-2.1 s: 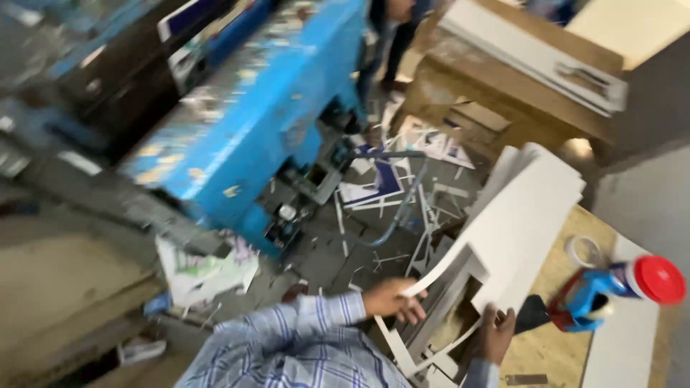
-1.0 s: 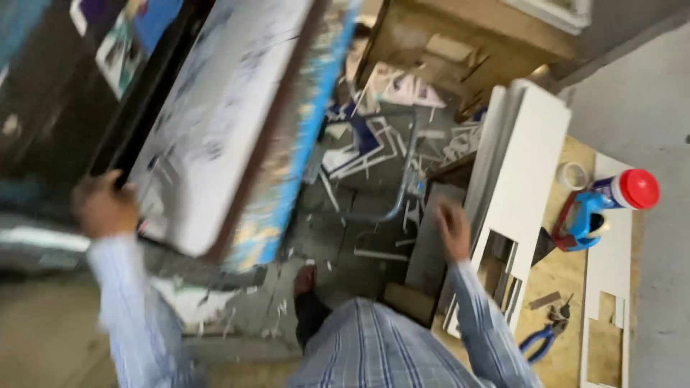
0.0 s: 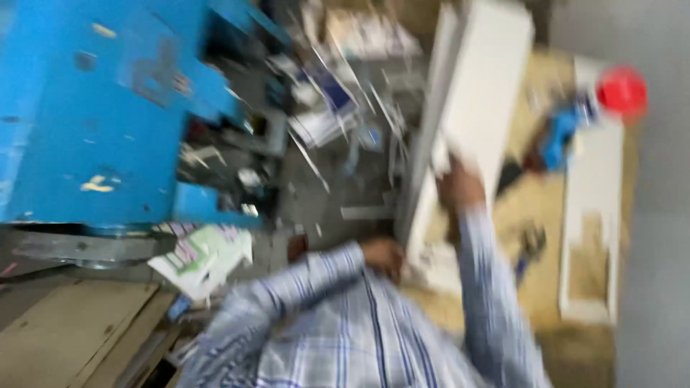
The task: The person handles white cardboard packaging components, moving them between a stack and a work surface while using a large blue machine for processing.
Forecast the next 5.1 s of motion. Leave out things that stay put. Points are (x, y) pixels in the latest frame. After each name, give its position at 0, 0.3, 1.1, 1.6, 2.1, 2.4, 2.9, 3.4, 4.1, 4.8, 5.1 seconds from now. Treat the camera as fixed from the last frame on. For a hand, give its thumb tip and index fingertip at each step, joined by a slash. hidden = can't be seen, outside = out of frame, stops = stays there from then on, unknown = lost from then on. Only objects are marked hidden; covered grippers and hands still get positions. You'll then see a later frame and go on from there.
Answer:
white cardboard strip with window: (477, 135) (477, 135) (477, 135) (464, 156) (468, 156) (441, 160) (442, 161) (446, 165) (496, 178) (492, 160) (477, 129)
left hand: (405, 275)/(408, 277) (412, 272)/(412, 277) (415, 266)/(413, 267) (364, 250)/(367, 251) (360, 232)/(369, 227) (335, 236)/(346, 231) (363, 257)/(367, 247) (366, 266)/(355, 242) (390, 139)/(382, 108) (364, 261)/(367, 252) (358, 239)/(365, 224)
right hand: (435, 171)/(452, 152) (413, 20)/outside (439, 25)/outside (417, 242)/(415, 231) (459, 214)/(459, 207) (441, 160)/(469, 142) (369, 74)/(389, 22) (394, 232)/(399, 220) (436, 259)/(444, 247) (432, 232)/(451, 222) (456, 189)/(456, 188)

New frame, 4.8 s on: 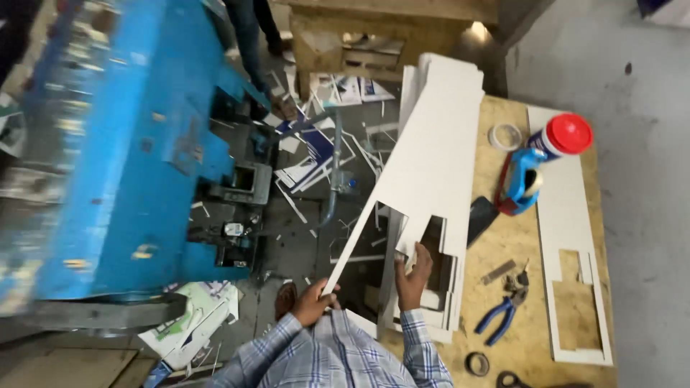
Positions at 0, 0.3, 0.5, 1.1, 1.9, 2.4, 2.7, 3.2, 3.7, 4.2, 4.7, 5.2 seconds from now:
white cardboard strip with window: (415, 189) (400, 174) (383, 157) (330, 72) (400, 200) (321, 120) (228, 75) (154, 138) hidden hidden hidden (207, 81)
white cardboard strip with window: hidden hidden hidden (425, 169) (425, 169) (425, 169) (425, 169) (425, 169) (425, 169) (425, 169) (429, 175) (432, 182)
left hand: (336, 292)/(339, 282) (316, 274)/(323, 257) (303, 269)/(301, 239) (246, 334)/(237, 326) (270, 275)/(270, 264) (93, 284)/(101, 265) (126, 224)/(124, 221) (64, 258)/(46, 255) (267, 253)/(274, 245) (393, 299)/(394, 294) (389, 295)/(388, 277) (399, 299)/(387, 281)
right hand: (398, 255)/(417, 242) (417, 209)/(420, 207) (403, 161)/(410, 150) (353, 52)/(352, 48) (409, 225)/(431, 214) (303, 158)/(322, 129) (219, 94)/(236, 66) (348, 228)/(352, 216) (391, 284)/(402, 287) (405, 275)/(409, 267) (456, 269)/(455, 277) (455, 267)/(455, 269)

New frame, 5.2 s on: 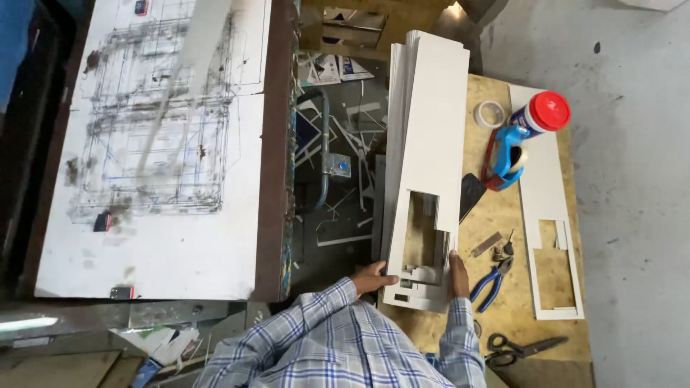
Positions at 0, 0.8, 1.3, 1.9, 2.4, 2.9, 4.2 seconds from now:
white cardboard strip with window: (431, 167) (427, 169) (418, 163) (422, 158) (413, 160) (403, 130) (94, 16)
left hand: (396, 279)/(382, 263) (374, 274)/(376, 264) (362, 258)/(356, 240) (368, 267)/(357, 243) (369, 264)/(367, 251) (322, 226)/(330, 200) (29, 217)/(18, 206)
right hand: (451, 249)/(448, 251) (422, 261)/(441, 252) (419, 232)/(431, 224) (419, 247)/(436, 244) (412, 252)/(429, 246) (432, 179)/(414, 173) (213, 31)/(227, 4)

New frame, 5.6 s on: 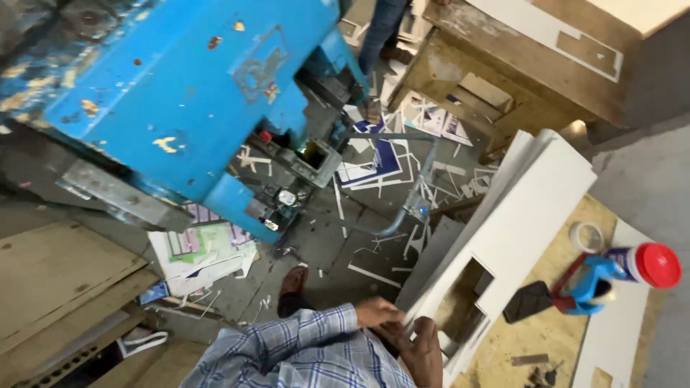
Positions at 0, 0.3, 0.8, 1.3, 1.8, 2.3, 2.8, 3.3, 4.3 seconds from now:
white cardboard strip with window: (505, 242) (499, 229) (470, 148) (310, 76) hidden hidden hidden (259, 80) hidden
white cardboard strip with window: hidden hidden (493, 211) (493, 211) (493, 211) (506, 231) (468, 231) (418, 97) hidden
left hand: (401, 312)/(400, 316) (407, 296)/(413, 292) (265, 230)/(282, 211) (217, 173)/(214, 169) (133, 153)/(122, 135) (396, 307)/(399, 314) (401, 306)/(409, 299) (254, 200)/(259, 192) (223, 207)/(226, 199)
right hand: (401, 330)/(415, 317) (472, 292)/(492, 286) (477, 182)/(495, 165) (366, 85)/(392, 73) (396, 283)/(397, 267) (403, 331)/(407, 304) (464, 294)/(479, 286) (437, 143)/(459, 126) (374, 326)/(378, 304)

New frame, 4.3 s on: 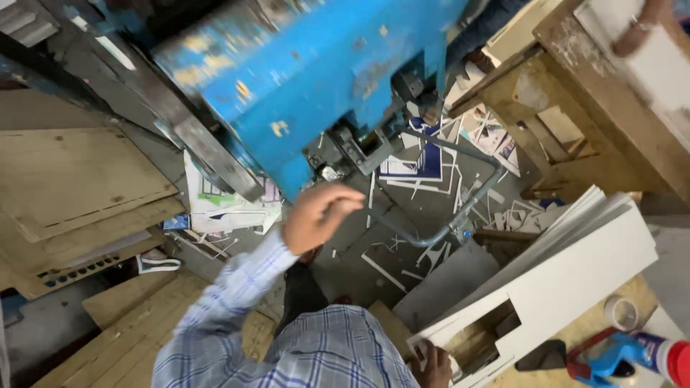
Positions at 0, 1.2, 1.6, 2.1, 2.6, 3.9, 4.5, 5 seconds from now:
white cardboard strip with window: (544, 289) (545, 145) (428, 95) hidden hidden hidden hidden hidden
white cardboard strip with window: hidden (564, 286) (564, 286) (564, 286) (562, 281) (426, 75) hidden hidden
white cardboard strip with window: hidden hidden hidden hidden hidden (571, 272) (571, 272) (585, 301)
left hand: (350, 208)/(355, 201) (324, 190)/(335, 186) (301, 147)/(291, 138) (269, 117)/(270, 100) (428, 310)/(429, 311) (286, 137)/(278, 129) (321, 121)/(331, 108) (440, 330)/(441, 330)
right hand: (410, 351)/(422, 333) (539, 200)/(568, 183) (484, 141)/(505, 132) (428, 336)/(454, 319) (439, 356)/(446, 348) (474, 136)/(495, 128) (426, 347)/(440, 333) (461, 362)/(471, 353)

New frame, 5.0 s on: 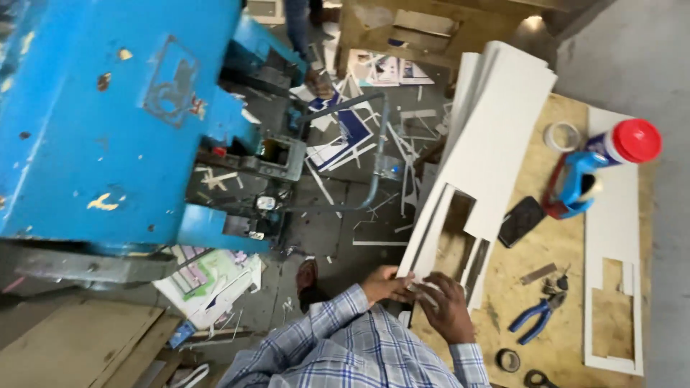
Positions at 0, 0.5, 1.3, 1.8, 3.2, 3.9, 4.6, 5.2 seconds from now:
white cardboard strip with window: (483, 172) (450, 170) (228, 105) hidden (168, 102) hidden hidden hidden
white cardboard strip with window: hidden hidden (477, 174) (477, 174) (296, 61) hidden hidden hidden
white cardboard strip with window: hidden hidden hidden hidden (417, 174) (417, 174) (474, 169) (432, 108)
left hand: (404, 276)/(408, 274) (295, 265)/(305, 251) (169, 217)/(154, 211) (173, 243)/(179, 235) (168, 231)/(169, 223) (98, 187)/(77, 174) (410, 278)/(416, 275) (249, 246)/(253, 224)
right hand: (428, 292)/(431, 279) (451, 189)/(453, 174) (347, 140)/(357, 121) (428, 312)/(431, 291) (326, 85)/(352, 53) (414, 269)/(417, 252) (439, 293)/(439, 281) (443, 151)/(457, 137)

